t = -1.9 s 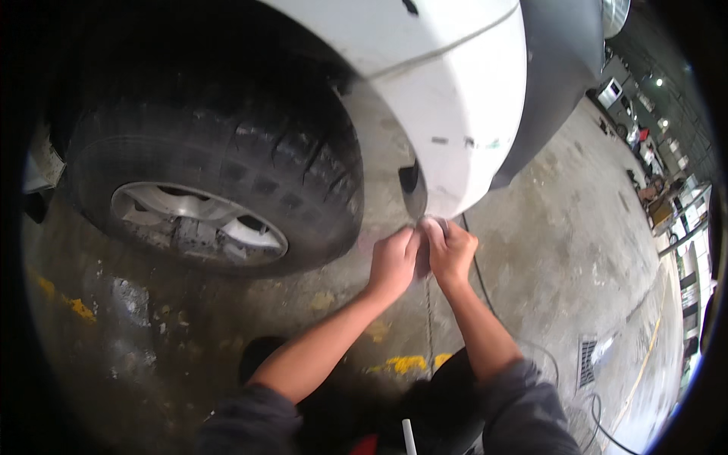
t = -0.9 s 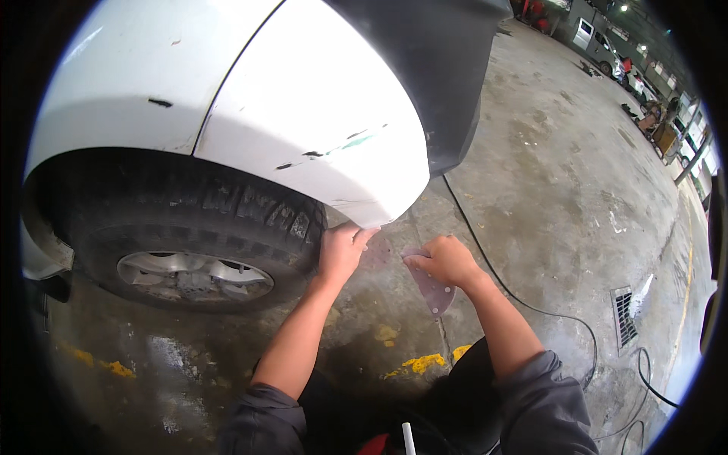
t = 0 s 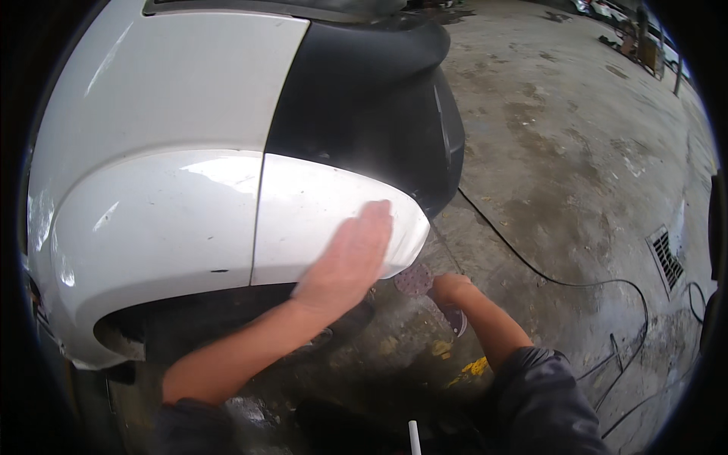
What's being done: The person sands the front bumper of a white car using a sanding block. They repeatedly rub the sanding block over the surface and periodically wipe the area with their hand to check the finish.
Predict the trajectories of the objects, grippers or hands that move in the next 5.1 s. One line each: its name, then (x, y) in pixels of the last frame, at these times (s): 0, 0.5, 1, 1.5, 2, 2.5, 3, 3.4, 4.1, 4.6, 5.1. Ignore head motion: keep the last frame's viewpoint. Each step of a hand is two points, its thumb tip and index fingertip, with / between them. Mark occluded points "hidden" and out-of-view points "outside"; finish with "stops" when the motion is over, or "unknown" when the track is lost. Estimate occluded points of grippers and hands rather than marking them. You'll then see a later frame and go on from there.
folded purple sandpaper disc: (454, 317) (428, 294) (363, 292) (350, 290) (366, 282) (362, 284) (379, 276) (368, 282) (354, 282) (356, 283) (371, 286)
left hand: (376, 265)/(383, 216) (380, 310)/(390, 301) (341, 329)/(370, 295) (329, 317)/(345, 279) (321, 303)/(345, 275) (332, 307)/(355, 278) (335, 308)/(355, 282) (326, 309)/(351, 281) (320, 311)/(347, 281) (320, 310)/(343, 282) (329, 309)/(356, 280)
right hand: (438, 298)/(440, 294) (440, 277)/(440, 273) (364, 280)/(351, 269) (358, 279)/(340, 270) (361, 277)/(352, 268) (364, 279)/(356, 271) (371, 277)/(361, 273) (361, 278)/(353, 271) (347, 282)/(341, 280) (349, 282)/(346, 277) (361, 282)/(353, 277)

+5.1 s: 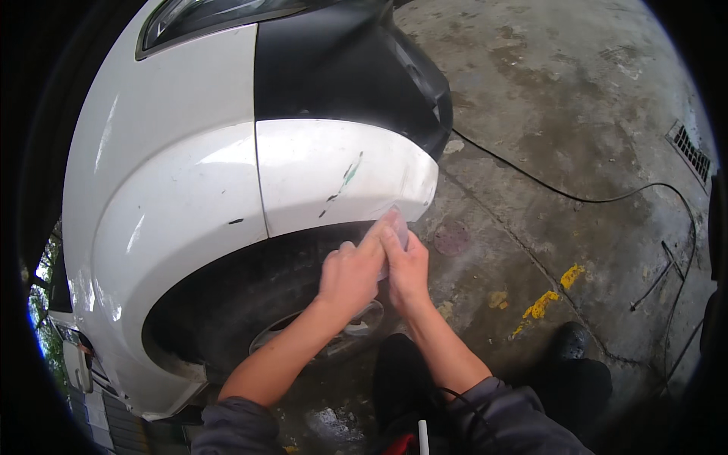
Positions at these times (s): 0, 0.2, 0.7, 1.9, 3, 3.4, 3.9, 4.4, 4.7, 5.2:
left hand: (363, 270)/(380, 232) (357, 274)/(370, 236) (361, 275)/(371, 235) (383, 264)/(384, 224) (375, 263)/(384, 226) (378, 265)/(382, 225) (362, 271)/(372, 235) (368, 269)/(377, 234) stops

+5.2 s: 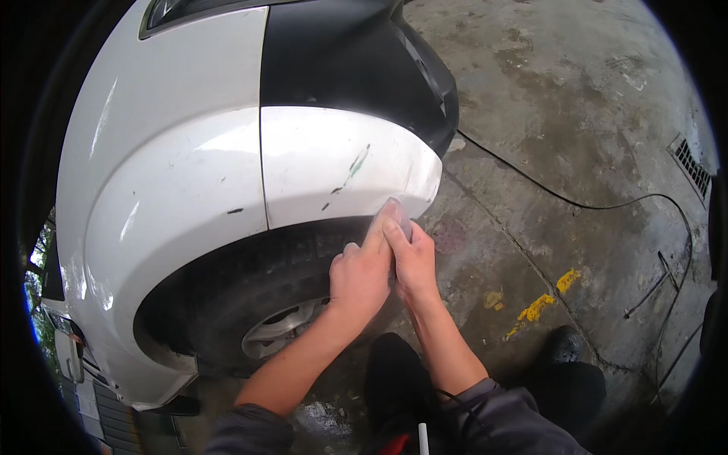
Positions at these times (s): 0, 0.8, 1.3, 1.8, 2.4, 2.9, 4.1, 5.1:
folded purple sandpaper disc: (399, 223) (379, 225) (409, 211) (382, 219) (387, 219) (414, 209) (378, 224) (381, 224)
left hand: (372, 262)/(380, 224) (370, 262)/(376, 222) (386, 250)/(391, 215) (377, 255)/(374, 214) (379, 251)/(379, 216) (384, 252)/(388, 218) (362, 257)/(376, 219) (367, 259)/(375, 223)
right hand: (386, 222)/(378, 222) (376, 225)/(373, 218) (394, 217)/(387, 210) (378, 220)/(375, 210) (387, 214)/(381, 210) (398, 213)/(390, 211) (376, 225)/(372, 220) (376, 227)/(372, 223)

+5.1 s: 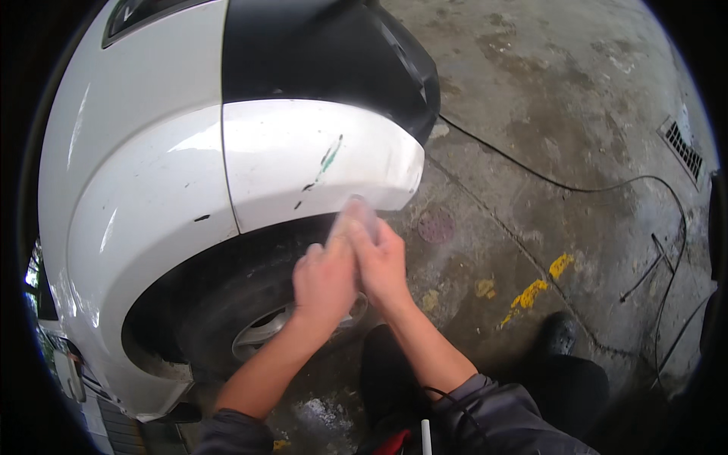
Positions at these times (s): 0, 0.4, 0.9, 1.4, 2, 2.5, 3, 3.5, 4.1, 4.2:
folded purple sandpaper disc: (364, 222) (393, 211) (375, 215) (392, 208) (363, 222) (436, 228) (497, 232) (499, 233) (486, 242) (484, 243)
left hand: (351, 259)/(358, 221) (362, 248)/(370, 216) (359, 252)/(362, 217) (360, 244)/(368, 212) (341, 255)/(355, 218) (379, 273)/(393, 227) (414, 192)/(409, 146) (412, 233)/(414, 215) (398, 179)/(394, 134) (399, 181)/(399, 137)
right hand: (359, 226)/(355, 221) (379, 214)/(370, 209) (369, 213)/(362, 209) (376, 210)/(368, 205) (354, 226)/(351, 219) (461, 211)/(448, 207) (521, 224)/(511, 214) (509, 230)/(517, 220) (494, 238)/(499, 203) (492, 238)/(497, 202)

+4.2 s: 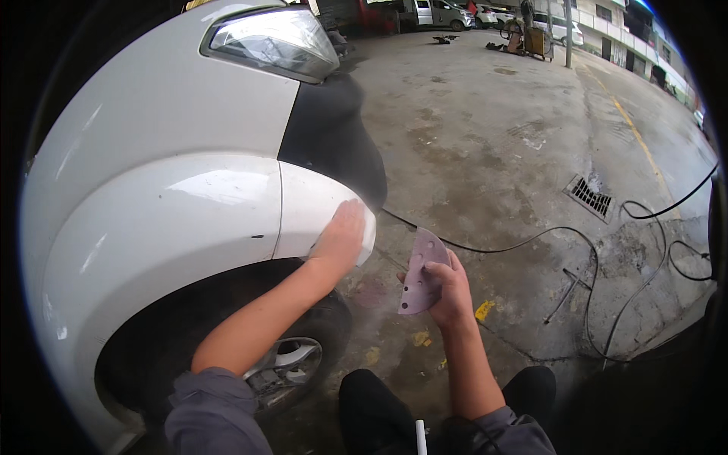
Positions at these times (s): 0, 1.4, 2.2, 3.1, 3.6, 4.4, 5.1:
folded purple sandpaper disc: (423, 274) (313, 239) (315, 236) (328, 224) (321, 231) (316, 248) (325, 217)
left hand: (355, 243)/(358, 210) (251, 239)/(249, 172) (259, 234)/(262, 184) (268, 252)/(264, 206) (277, 261)/(269, 208) (277, 260)/(264, 207) (280, 265)/(266, 214)
right hand: (429, 268)/(428, 248) (303, 262)/(317, 218) (307, 251)/(324, 215) (314, 249)/(330, 214) (312, 248)/(331, 213) (308, 267)/(320, 231) (319, 233)/(330, 205)

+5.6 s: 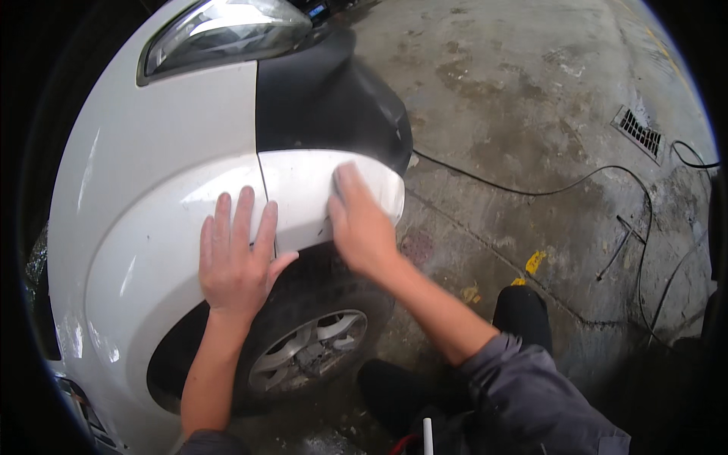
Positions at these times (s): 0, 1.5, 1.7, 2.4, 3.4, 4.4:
folded purple sandpaper disc: (340, 189) (314, 217) (337, 225) (333, 222) (322, 224) (332, 205)
right hand: (333, 212)/(344, 170) (308, 247)/(317, 196) (323, 248)/(331, 203) (328, 246)/(333, 200) (320, 246)/(320, 201) (329, 231)/(338, 183)

